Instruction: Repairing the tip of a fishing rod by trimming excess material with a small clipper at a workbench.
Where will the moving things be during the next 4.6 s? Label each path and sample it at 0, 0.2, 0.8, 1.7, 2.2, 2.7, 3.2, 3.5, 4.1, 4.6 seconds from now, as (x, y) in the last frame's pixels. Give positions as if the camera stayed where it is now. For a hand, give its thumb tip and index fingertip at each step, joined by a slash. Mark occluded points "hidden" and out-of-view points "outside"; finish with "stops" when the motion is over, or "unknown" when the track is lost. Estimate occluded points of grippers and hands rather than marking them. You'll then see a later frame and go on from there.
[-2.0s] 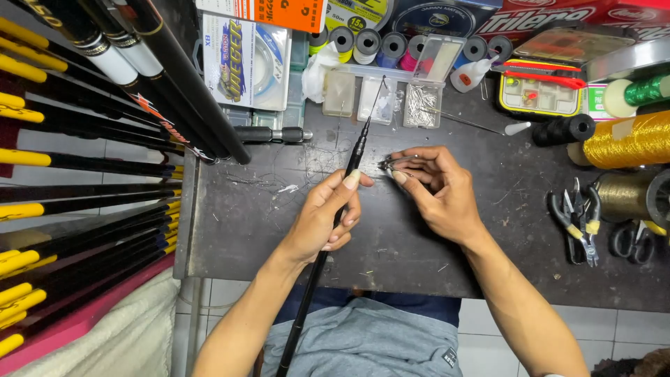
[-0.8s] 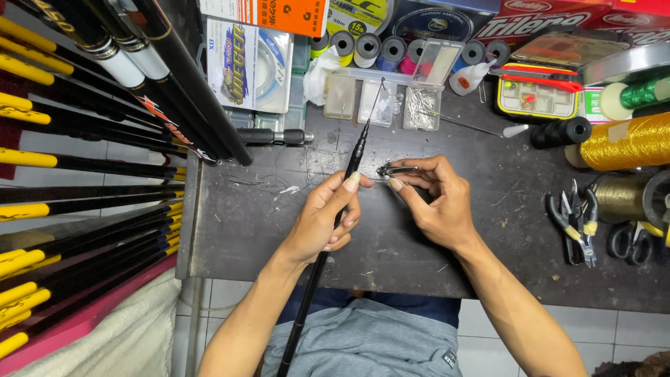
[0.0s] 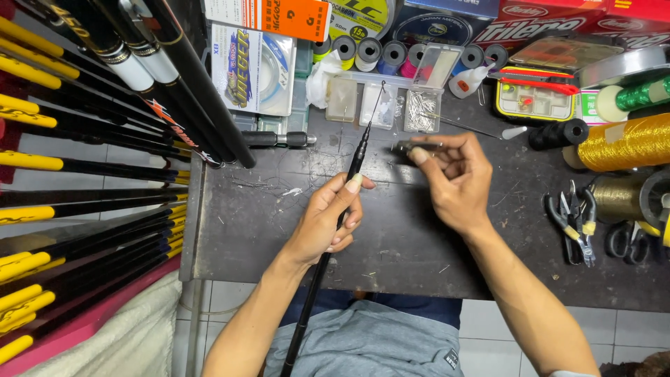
black telescopic fishing rod: (328, 251) (326, 253) (325, 252) (327, 256) (358, 287) (355, 305) (362, 325) (370, 335) stops
small metal nail clipper: (418, 147) (410, 126) (395, 120) (397, 121) (460, 180) (458, 228) (462, 254) (460, 261) (446, 267) (445, 266)
left hand: (354, 180)/(371, 185) (353, 179)/(371, 184) (351, 177)/(368, 182) (353, 182)/(372, 187) (386, 221)/(404, 224) (381, 237)/(395, 244) (401, 250)/(407, 254) (413, 266)/(417, 268) (411, 270)/(416, 259) (411, 271)/(417, 258)
right hand: (419, 151)/(428, 137) (409, 133)/(421, 119) (389, 126)/(401, 115) (394, 126)/(406, 116) (460, 189)/(480, 174) (461, 239)/(480, 227) (464, 268)/(485, 261) (463, 277)/(486, 268) (447, 283)/(471, 271) (447, 284)/(470, 272)

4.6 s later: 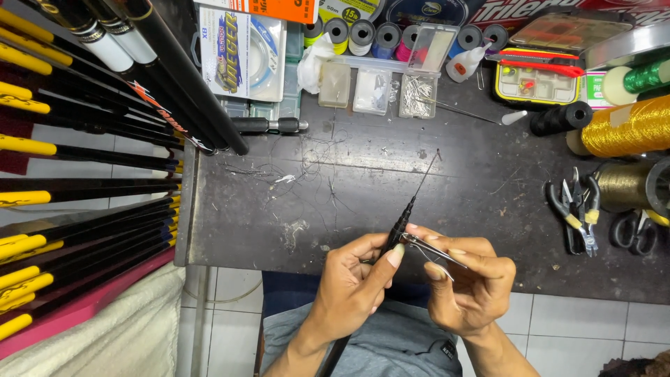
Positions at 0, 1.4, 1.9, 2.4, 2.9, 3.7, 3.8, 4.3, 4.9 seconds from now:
black telescopic fishing rod: (355, 315) (354, 315) (353, 316) (335, 308) (322, 307) (319, 300) (318, 299) (319, 294) (317, 293)
small metal nail clipper: (431, 249) (429, 250) (429, 250) (457, 224) (425, 164) (403, 152) (400, 153) (405, 148) (403, 148)
left hand: (398, 255)/(407, 243) (393, 250)/(407, 238) (393, 248)/(409, 239) (367, 239)/(383, 221) (360, 237)/(367, 217) (355, 227)/(349, 199) (351, 226)/(349, 200) (352, 223)/(349, 198) (351, 219)/(351, 194)
right hand: (434, 268)/(456, 255) (430, 267)/(454, 256) (429, 267)/(454, 255) (455, 242)/(479, 228) (422, 178)/(436, 158) (399, 167)/(413, 148) (399, 167)/(411, 144) (402, 160)/(417, 140) (399, 158)/(414, 141)

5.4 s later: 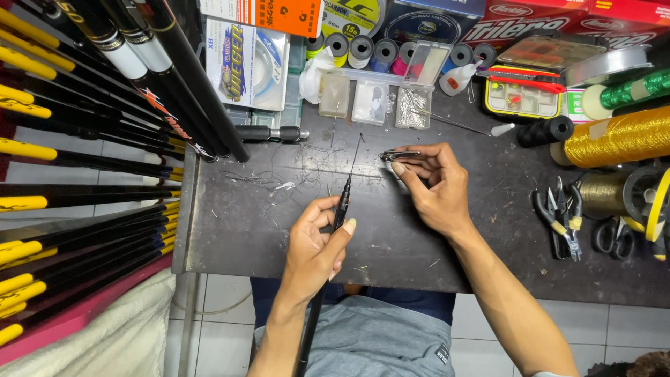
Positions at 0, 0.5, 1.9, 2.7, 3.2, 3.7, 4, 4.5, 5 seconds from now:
black telescopic fishing rod: (317, 297) (317, 298) (312, 289) (314, 293) (319, 297) (328, 303) (335, 306) stops
small metal nail clipper: (400, 156) (401, 156) (384, 116) (381, 116) (424, 115) (428, 202) (407, 229) (399, 235) (398, 234)
left hand: (351, 223)/(348, 201) (351, 222)/(350, 201) (345, 230)/(341, 190) (316, 207)/(347, 202) (313, 205)/(356, 201) (338, 213)/(378, 212) (357, 232)/(381, 216) (365, 237)/(381, 219) (366, 237)/(380, 219)
right hand: (396, 165)/(409, 149) (400, 164)/(410, 150) (380, 122)/(393, 115) (378, 123)/(392, 116) (415, 121)/(435, 113) (424, 214)/(453, 209) (409, 244)/(429, 235) (400, 249)/(419, 238) (399, 248)/(418, 238)

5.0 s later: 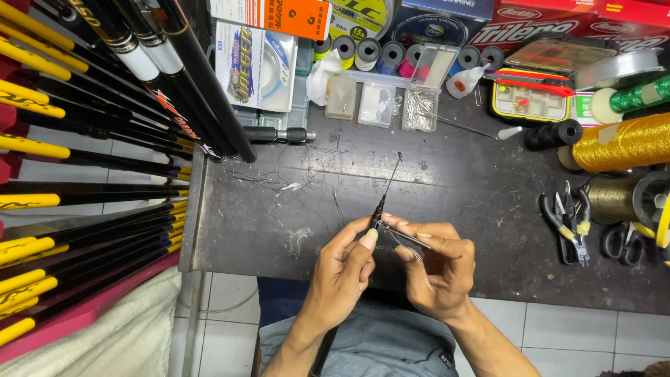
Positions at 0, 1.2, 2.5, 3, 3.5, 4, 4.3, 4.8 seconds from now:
left hand: (371, 239)/(385, 221) (374, 236)/(388, 220) (348, 223)/(380, 220) (350, 224)/(387, 235) (348, 224)/(386, 243) (365, 218)/(387, 237) (359, 214)/(382, 238) (369, 214)/(384, 225)
right hand: (404, 250)/(424, 240) (403, 250)/(422, 240) (393, 211)/(368, 213) (390, 211)/(375, 221) (397, 200)/(381, 213) (395, 198)/(378, 201) (394, 201)/(377, 206) (390, 201)/(376, 190)

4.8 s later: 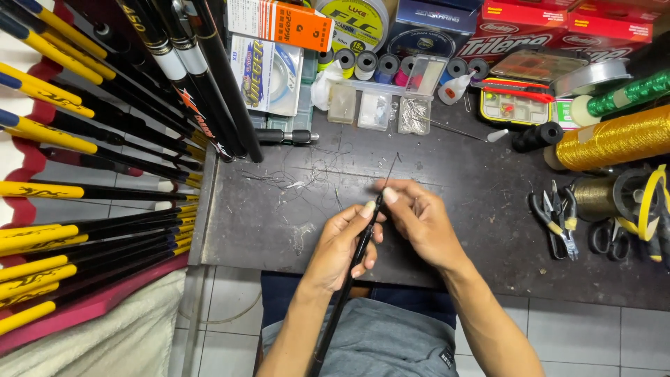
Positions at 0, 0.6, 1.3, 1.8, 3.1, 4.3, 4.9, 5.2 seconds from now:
black telescopic fishing rod: (339, 306) (330, 289) stops
small metal nail clipper: hidden (405, 174) (399, 164) (399, 162) (415, 125) (405, 123) stops
left hand: (369, 206)/(383, 217) (348, 195)/(363, 204) stops
right hand: (387, 194)/(375, 185) (407, 159)/(406, 153) (397, 175)/(409, 155) (396, 173)/(410, 157) (417, 129)/(434, 119) (400, 129)/(417, 121) stops

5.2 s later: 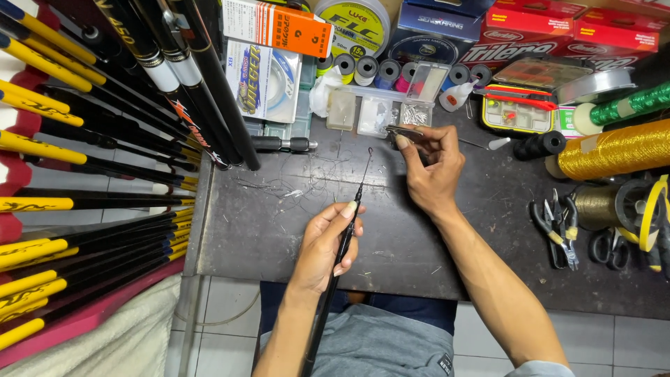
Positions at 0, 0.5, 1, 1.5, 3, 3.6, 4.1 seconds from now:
black telescopic fishing rod: (328, 299) (327, 299) (328, 297) (328, 297) (327, 298) (328, 301) (341, 305)
small metal nail clipper: (406, 133) (407, 132) (406, 130) (395, 128) (387, 129) (400, 127) (439, 206)
left hand: (349, 208)/(363, 209) (349, 208)/(363, 209) (350, 208)/(363, 209) (350, 207)/(363, 209) (349, 207)/(364, 209) (353, 210)/(367, 208) (367, 220)/(381, 217)
right hand: (401, 137)/(419, 130) (401, 137)/(420, 130) (400, 134)/(419, 128) (390, 134)/(406, 129) (382, 135)/(397, 129) (398, 136)/(415, 129) (431, 216)/(459, 212)

